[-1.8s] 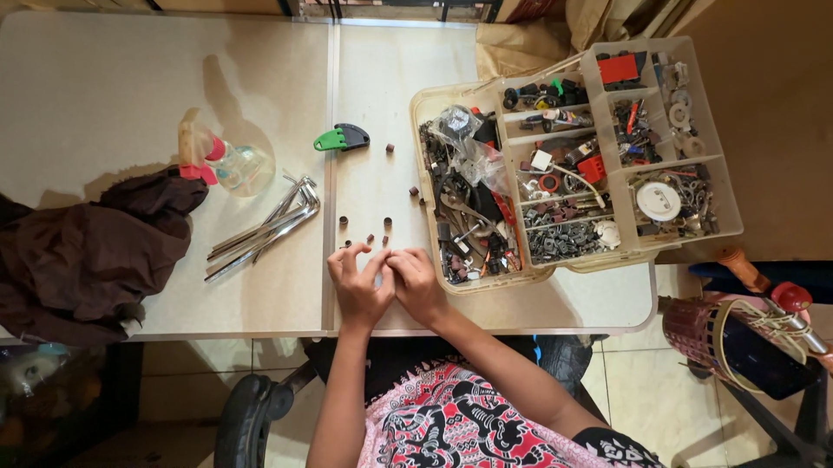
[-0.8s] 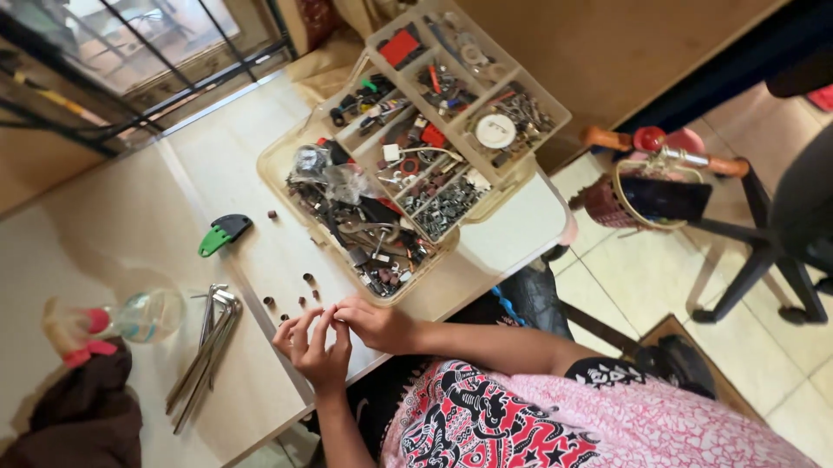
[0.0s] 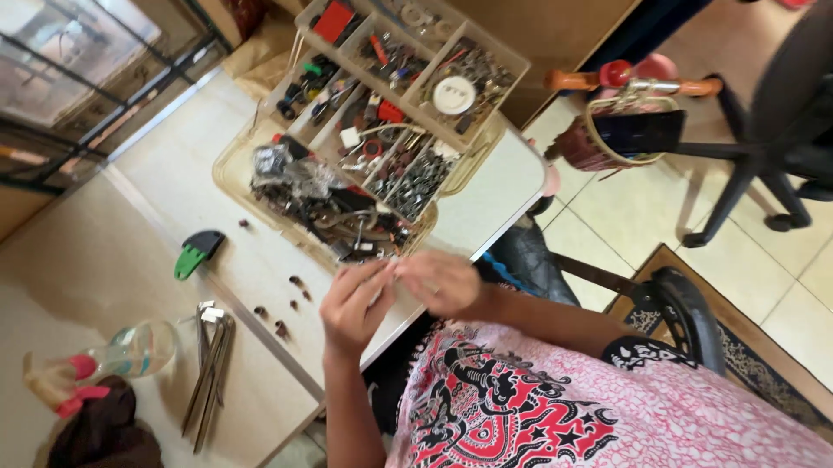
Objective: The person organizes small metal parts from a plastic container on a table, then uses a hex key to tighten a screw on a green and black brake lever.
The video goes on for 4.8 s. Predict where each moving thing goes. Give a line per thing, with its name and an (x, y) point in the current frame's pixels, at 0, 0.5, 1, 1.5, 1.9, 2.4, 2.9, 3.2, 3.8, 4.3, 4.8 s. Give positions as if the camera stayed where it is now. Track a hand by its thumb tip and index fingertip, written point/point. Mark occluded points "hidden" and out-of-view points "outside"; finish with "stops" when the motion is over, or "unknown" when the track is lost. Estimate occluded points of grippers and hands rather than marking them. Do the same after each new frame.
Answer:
small brown sanding drum: (243, 224) (243, 224) (243, 224) (243, 224) (243, 224) (243, 224) (243, 224) (243, 224) (200, 237) (263, 219) (341, 199)
small brown sanding drum: hidden hidden hidden hidden hidden hidden (310, 325) (310, 325) (325, 329) (354, 240) (357, 172)
left hand: (389, 277)/(387, 265) (362, 211)/(357, 198) (359, 208)/(356, 193) (357, 202)/(353, 190) (357, 201)/(353, 190) (339, 217)/(329, 207) (248, 306)/(235, 295) (226, 258)/(214, 234) (201, 264)/(193, 234) (279, 223)/(257, 213) (336, 212)/(325, 198)
right hand: (405, 279)/(401, 269) (428, 219)/(430, 205) (378, 185)/(367, 166) (382, 187)/(369, 169) (399, 188)/(377, 169) (399, 188)/(380, 180) (393, 256)/(370, 258) (346, 349)/(316, 337) (354, 328)/(326, 321) (370, 240)/(366, 232) (371, 175)/(367, 169)

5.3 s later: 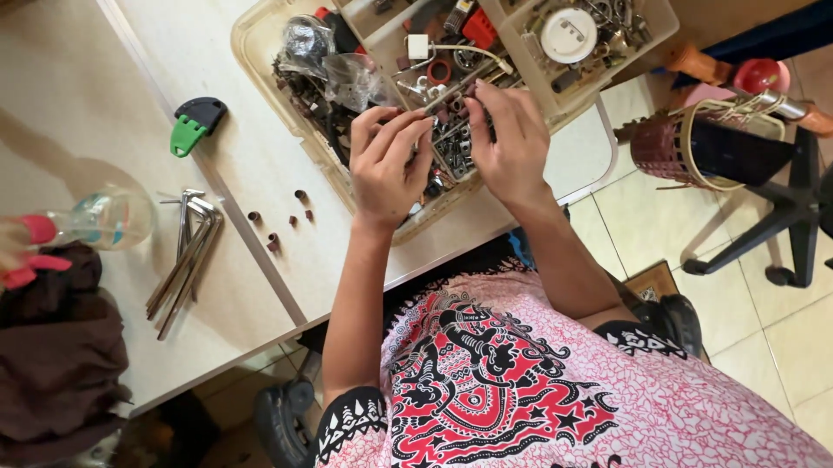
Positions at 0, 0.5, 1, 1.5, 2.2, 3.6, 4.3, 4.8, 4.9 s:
small brown sanding drum: (311, 149) (311, 149) (311, 149) (311, 149) (321, 154) (446, 150) (457, 106) hidden hidden
left hand: (425, 131)/(426, 117) (432, 142)/(428, 114) (434, 142)/(433, 102) (364, 152)/(362, 128) (324, 164)/(323, 150) (439, 167)/(448, 135) (442, 129)/(446, 98) (455, 131)/(451, 99) (455, 129)/(452, 96)
right hand: (472, 102)/(482, 84) (476, 101)/(483, 90) (481, 103)/(481, 96) (490, 110)/(485, 104) (497, 114)/(491, 111) (444, 159)/(451, 155) (481, 111)/(487, 106) (492, 115)/(490, 92) (497, 117)/(491, 93)

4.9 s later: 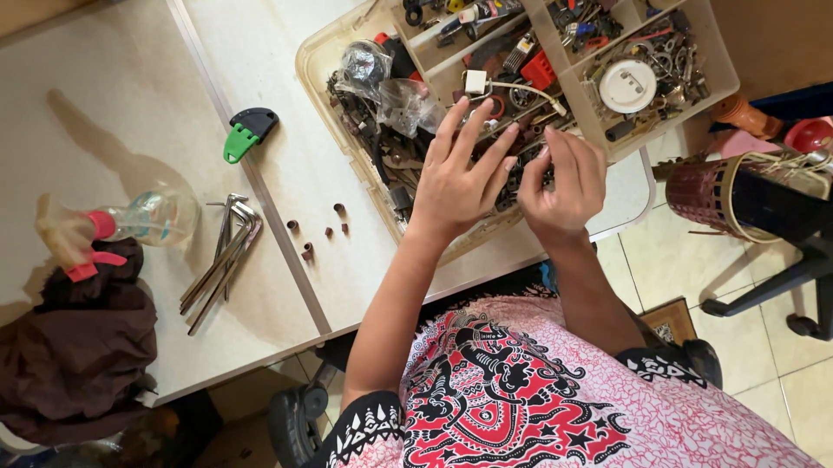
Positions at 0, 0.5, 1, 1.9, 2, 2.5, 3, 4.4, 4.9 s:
tiny brown sanding band: (345, 227) (345, 227) (345, 227) (338, 244) (338, 246) (334, 255) (344, 270) hidden hidden
left hand: (510, 159)/(511, 128) (502, 159)/(505, 127) (461, 226)/(470, 206) (346, 255)/(340, 240) (344, 252)/(339, 240) (342, 259)/(342, 245) (339, 271)/(338, 270) (388, 232)/(388, 226) (317, 259)/(274, 253)
right hand: (551, 151)/(551, 129) (546, 167)/(527, 145) (544, 186)/(527, 166) (462, 299)/(446, 293) (469, 293)/(456, 286) (495, 242)/(491, 251) (490, 229)/(489, 226) (490, 223)/(501, 221) (501, 232)/(513, 222)

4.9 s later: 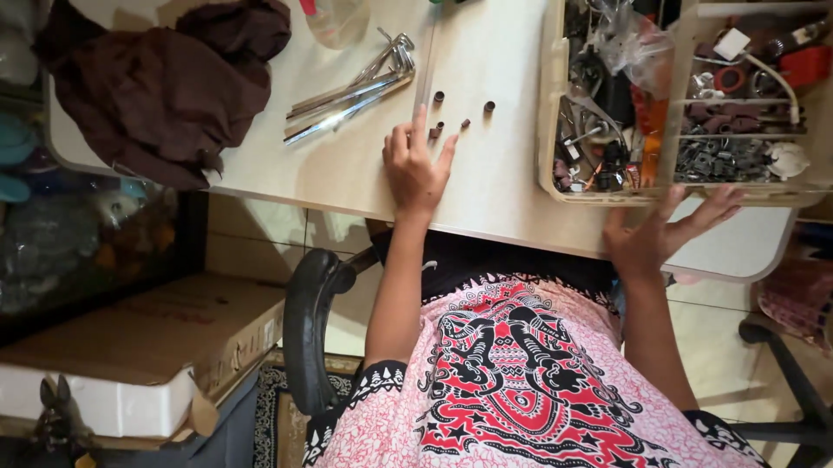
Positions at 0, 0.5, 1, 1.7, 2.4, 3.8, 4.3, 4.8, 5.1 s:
small brown sanding drum: (440, 126) (503, 143) (629, 190) (772, 133) (771, 112) hidden hidden hidden hidden
small brown sanding drum: (433, 133) (498, 148) (614, 195) (646, 152) (664, 150) (757, 134) (799, 98) hidden hidden
left hand: (451, 137)/(421, 107) (503, 143)/(507, 132) (607, 199)/(623, 178) (629, 164)/(652, 133) (645, 166)/(676, 131) (712, 149)/(761, 124) (766, 108)/(789, 96) (747, 110)/(750, 113) (693, 117)/(723, 107)
right hand: (625, 210)/(679, 191) (648, 216)/(651, 194) (625, 192)/(639, 188) (753, 146)/(771, 142) (755, 131)/(775, 119) (668, 208)/(693, 201) (668, 207)/(681, 187) (659, 208)/(675, 188) (661, 207)/(682, 189)

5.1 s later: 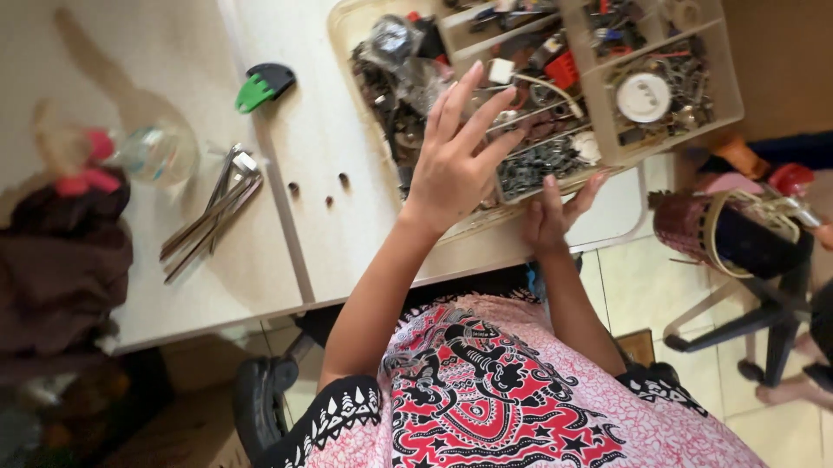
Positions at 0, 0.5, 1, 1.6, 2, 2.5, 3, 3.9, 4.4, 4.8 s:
small brown sanding drum: (344, 178) (344, 178) (348, 186) (476, 163) (500, 149) hidden hidden hidden hidden hidden
left hand: (497, 147)/(514, 132) (344, 198)/(326, 179) (349, 189)/(338, 183) (462, 176)/(473, 155) (496, 163)/(497, 143) (507, 166)/(499, 134) (511, 175)/(508, 148) (506, 179)/(500, 148) (403, 190)/(396, 168) (331, 216)/(314, 191)
right hand: (543, 198)/(550, 179) (545, 198)/(555, 173) (542, 196)/(550, 173) (540, 197)/(543, 180) (531, 199)/(537, 182) (530, 201)/(534, 183) (531, 203)/(535, 181) (536, 200)/(540, 181) (539, 203)/(549, 180) (554, 202)/(566, 180)

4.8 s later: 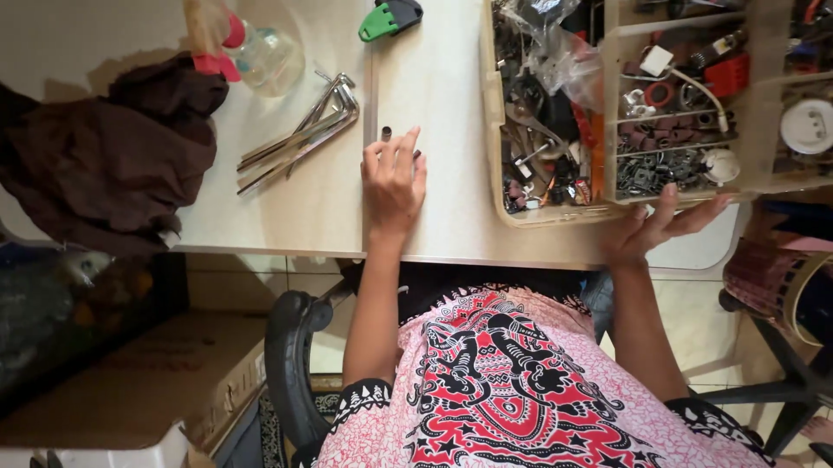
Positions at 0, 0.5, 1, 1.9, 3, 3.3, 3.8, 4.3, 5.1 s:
tiny brown sanding band: (416, 153) (456, 125) (682, 102) hidden hidden hidden hidden hidden hidden
left hand: (419, 161)/(415, 130) (455, 137)/(457, 110) (636, 138)/(697, 90) (603, 131)/(656, 109) (610, 127)/(641, 121) (599, 125)/(623, 119) (608, 131)/(622, 130) (605, 134)/(628, 128) (617, 124)/(648, 87)
right hand: (646, 207)/(670, 186) (636, 207)/(658, 188) (630, 209)/(644, 191) (631, 213)/(649, 191) (640, 171)/(661, 131) (635, 168)/(646, 134) (631, 165)/(651, 132) (632, 161)/(647, 128) (626, 171)/(664, 134)

